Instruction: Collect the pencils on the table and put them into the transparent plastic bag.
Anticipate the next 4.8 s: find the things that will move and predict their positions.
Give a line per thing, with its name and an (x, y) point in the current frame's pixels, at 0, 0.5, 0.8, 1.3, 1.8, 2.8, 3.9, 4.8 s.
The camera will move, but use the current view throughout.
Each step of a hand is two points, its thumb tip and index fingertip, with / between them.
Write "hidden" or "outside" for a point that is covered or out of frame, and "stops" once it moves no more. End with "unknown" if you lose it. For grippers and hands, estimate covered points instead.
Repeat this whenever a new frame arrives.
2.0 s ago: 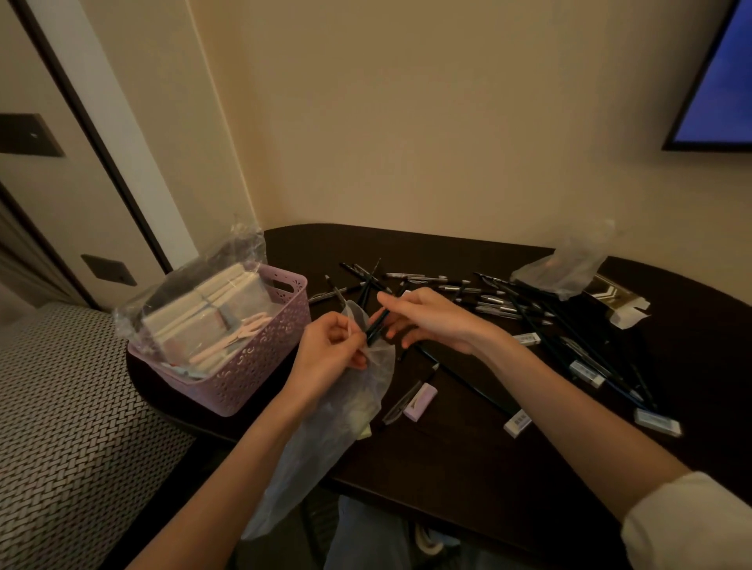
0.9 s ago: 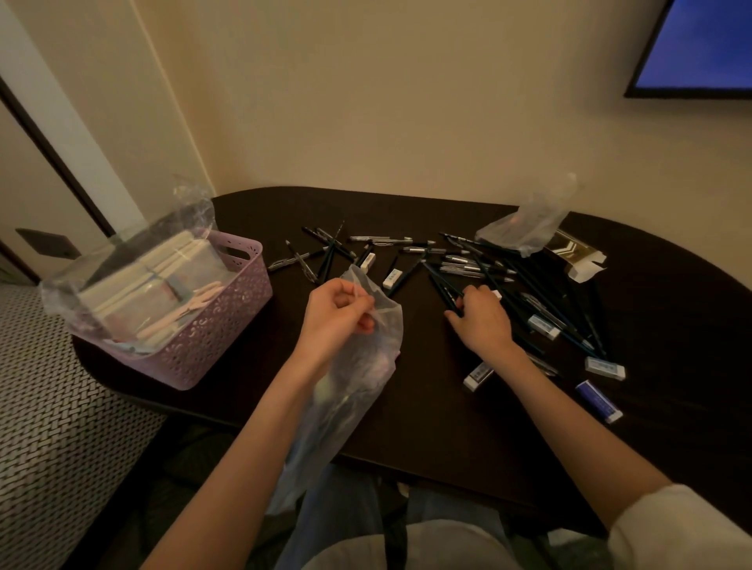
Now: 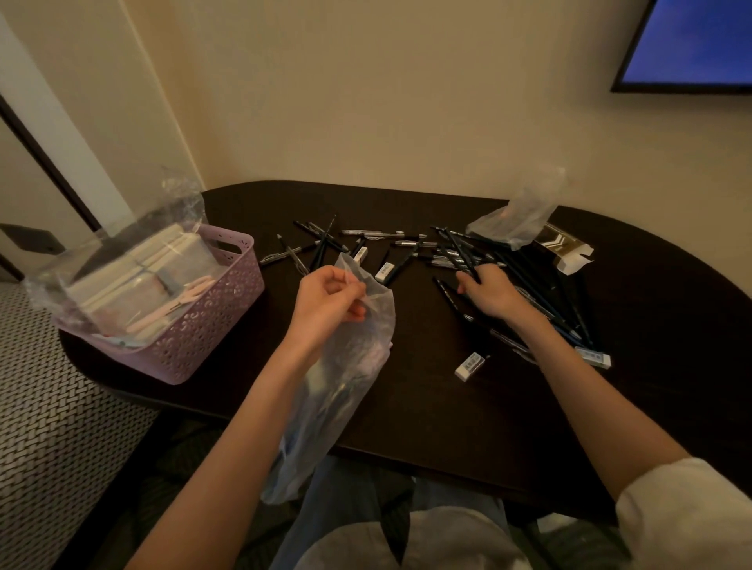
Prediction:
bunch of dark green pencils: (472, 270) (451, 289) (449, 272) (481, 269) (463, 258) (407, 164) (394, 206) hidden
left hand: (360, 284)/(361, 283) (359, 282)/(359, 282) (353, 281)/(355, 280) (375, 281)/(376, 281) (365, 277)/(365, 277) (362, 266)/(361, 265) (363, 280)/(363, 279) (356, 265)/(359, 261)
right hand: (457, 271)/(458, 289) (441, 300)/(447, 297) (435, 270)/(434, 278) (474, 275)/(478, 283) (452, 265)/(459, 271) (400, 151)/(385, 190) (377, 207)/(375, 230) (396, 233)/(371, 256)

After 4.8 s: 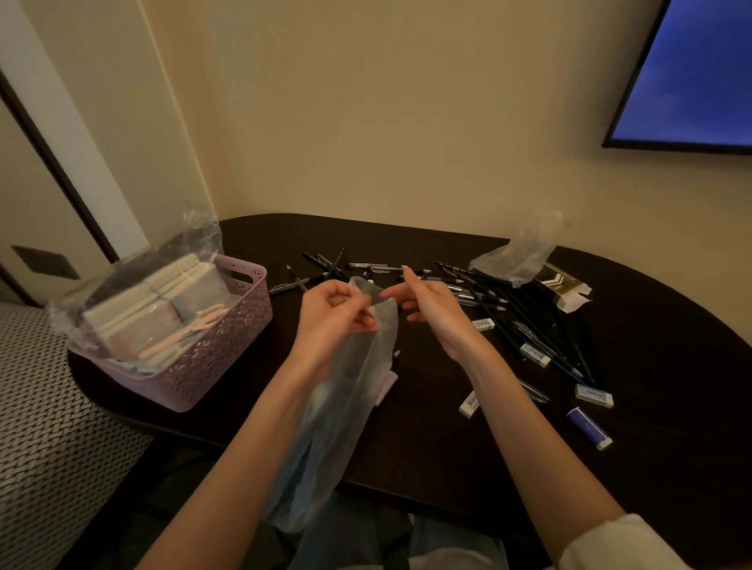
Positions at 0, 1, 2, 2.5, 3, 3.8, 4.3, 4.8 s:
long transparent plastic bag: (338, 405) (379, 399) (385, 397) (393, 395) (389, 394) (386, 390) (373, 388) (359, 389)
bunch of dark green pencils: hidden (519, 307) (565, 256) (578, 316) (563, 283) (539, 297) (510, 256) (465, 274)
crumpled empty clear plastic bag: (518, 253) (518, 253) (518, 253) (518, 253) (518, 253) (531, 251) (545, 242) (545, 242)
left hand: (367, 299)/(369, 295) (412, 300)/(414, 298) (420, 295)/(423, 294) (433, 295)/(435, 293) (429, 294)/(431, 292) (425, 289)/(427, 287) (409, 282)/(411, 280) (385, 276)/(387, 274)
right hand: (405, 270)/(381, 290) (515, 309)/(520, 308) (561, 260)/(557, 260) (559, 330)/(569, 329) (561, 293)/(571, 286) (530, 305)/(540, 313) (496, 242)/(485, 255) (441, 263)/(448, 284)

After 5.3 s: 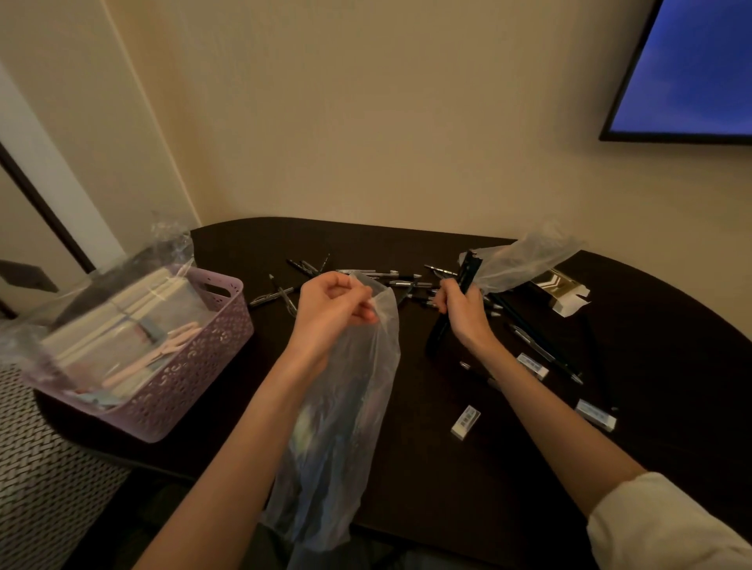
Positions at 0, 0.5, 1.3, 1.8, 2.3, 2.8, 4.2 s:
long transparent plastic bag: (340, 417) (342, 413) (337, 417) (371, 424) (363, 422) (365, 421) (372, 386)
bunch of dark green pencils: (452, 303) (448, 216) hidden hidden hidden hidden hidden
bunch of dark green pencils: hidden hidden hidden hidden (529, 319) (543, 301) (497, 262)
crumpled empty clear plastic bag: (521, 259) (521, 259) (521, 259) (521, 259) (521, 259) (521, 259) (514, 240)
left hand: (368, 289)/(371, 287) (375, 286)/(376, 281) (371, 286)/(373, 283) (414, 300)/(417, 298) (407, 296)/(411, 295) (406, 298)/(411, 296) (403, 267)/(404, 266)
right hand: (441, 280)/(441, 302) (436, 197)/(427, 214) (412, 226)/(397, 266) (541, 312)/(539, 312) (514, 322)/(527, 313) (527, 301)/(532, 309) (491, 268)/(491, 265)

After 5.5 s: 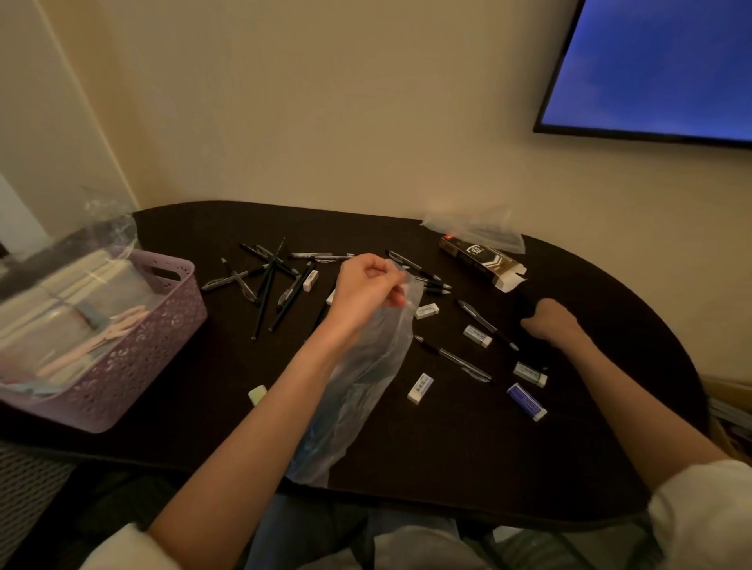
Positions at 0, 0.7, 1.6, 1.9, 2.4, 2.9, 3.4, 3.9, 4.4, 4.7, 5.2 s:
long transparent plastic bag: (358, 382) (322, 377) (304, 375) (303, 372) (301, 370) (282, 365) (255, 365) (180, 366) (177, 379) (175, 385) (167, 381)
bunch of dark green pencils: (535, 320) (426, 247) (391, 275) (410, 240) (362, 191) (318, 219) hidden hidden hidden hidden hidden
bunch of dark green pencils: hidden hidden hidden hidden hidden hidden (341, 297) (345, 300) (316, 305) (304, 327) (281, 300)
left hand: (402, 276)/(403, 274) (334, 260)/(336, 256) (306, 257)/(306, 254) (310, 253)/(310, 249) (310, 239)/(312, 239) (289, 222)/(293, 225) (213, 217)/(220, 225) (132, 209)/(147, 216) (144, 223)/(161, 238) (139, 222)/(158, 239) (129, 223)/(145, 242)
right hand: (520, 325)/(533, 318) (412, 229)/(406, 250) (371, 261)/(374, 276) (399, 222)/(390, 244) (335, 189)/(336, 201) (291, 175)/(298, 237) (301, 207)/(294, 229) (364, 283)/(348, 266) (322, 306)/(316, 296) (321, 319)/(312, 316) (282, 297)/(276, 289)

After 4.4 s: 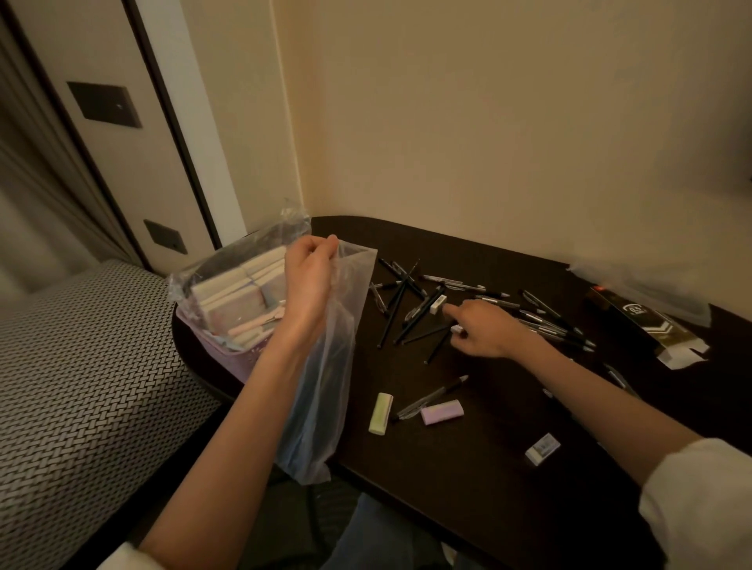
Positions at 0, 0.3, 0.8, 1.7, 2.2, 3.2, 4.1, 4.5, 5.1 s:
long transparent plastic bag: (325, 367) (323, 370) (317, 366) (307, 369) (303, 369) (306, 367) (309, 364) (311, 367) (304, 370)
bunch of dark green pencils: (444, 330) (428, 349) (414, 318) (400, 297) (451, 253) (449, 260) (361, 220) hidden hidden
left hand: (330, 234)/(340, 248) (327, 232)/(337, 248) (319, 232)/(327, 248) (312, 235)/(320, 249) (309, 235)/(319, 251) (316, 234)/(323, 250) (321, 229)/(330, 243) (319, 230)/(330, 244) (314, 236)/(323, 249)
right hand: (448, 333)/(443, 321) (443, 344)/(435, 339) (412, 316)/(408, 306) (406, 301)/(404, 293) (450, 235)/(442, 247) (444, 254)/(438, 271) (340, 237)/(344, 254) (332, 267)/(354, 286) (395, 316)/(382, 306)

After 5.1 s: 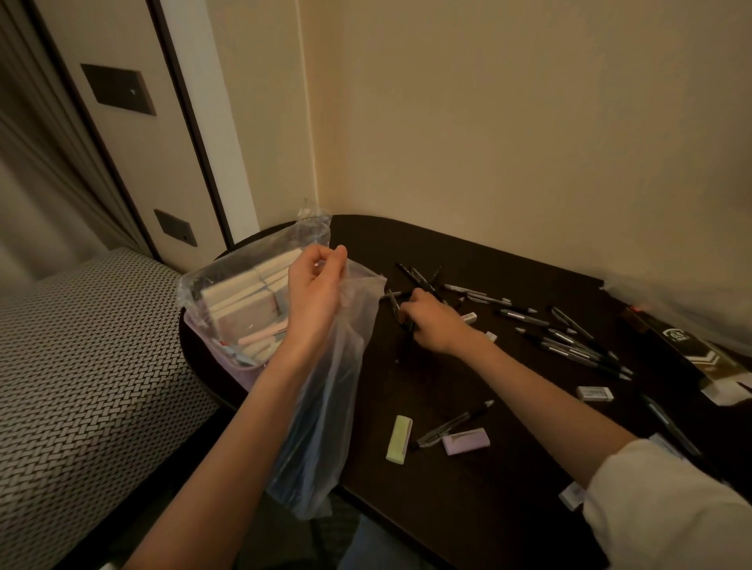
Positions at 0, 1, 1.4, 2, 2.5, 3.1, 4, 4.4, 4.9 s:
long transparent plastic bag: (322, 394) (323, 388) (320, 385) (322, 382) (322, 381) (384, 324) (444, 328) (435, 308) (427, 289)
bunch of dark green pencils: (414, 317) (429, 286) (463, 241) (422, 267) (416, 270) (550, 231) (601, 208) (498, 252) hidden
left hand: (338, 246)/(347, 261) (341, 243)/(350, 255) (336, 242)/(344, 258) (340, 242)/(347, 254) (345, 242)/(352, 255) (406, 181)/(407, 200) (486, 235)/(482, 252) (461, 203)/(460, 223) (438, 181)/(439, 203)
right hand: (416, 330)/(402, 318) (416, 302)/(402, 291) (438, 242)/(438, 233) (414, 276)/(420, 267) (412, 278)/(417, 271) (523, 204)/(529, 216) (600, 159)/(575, 210) (491, 230)/(482, 242) (511, 216)/(496, 204)

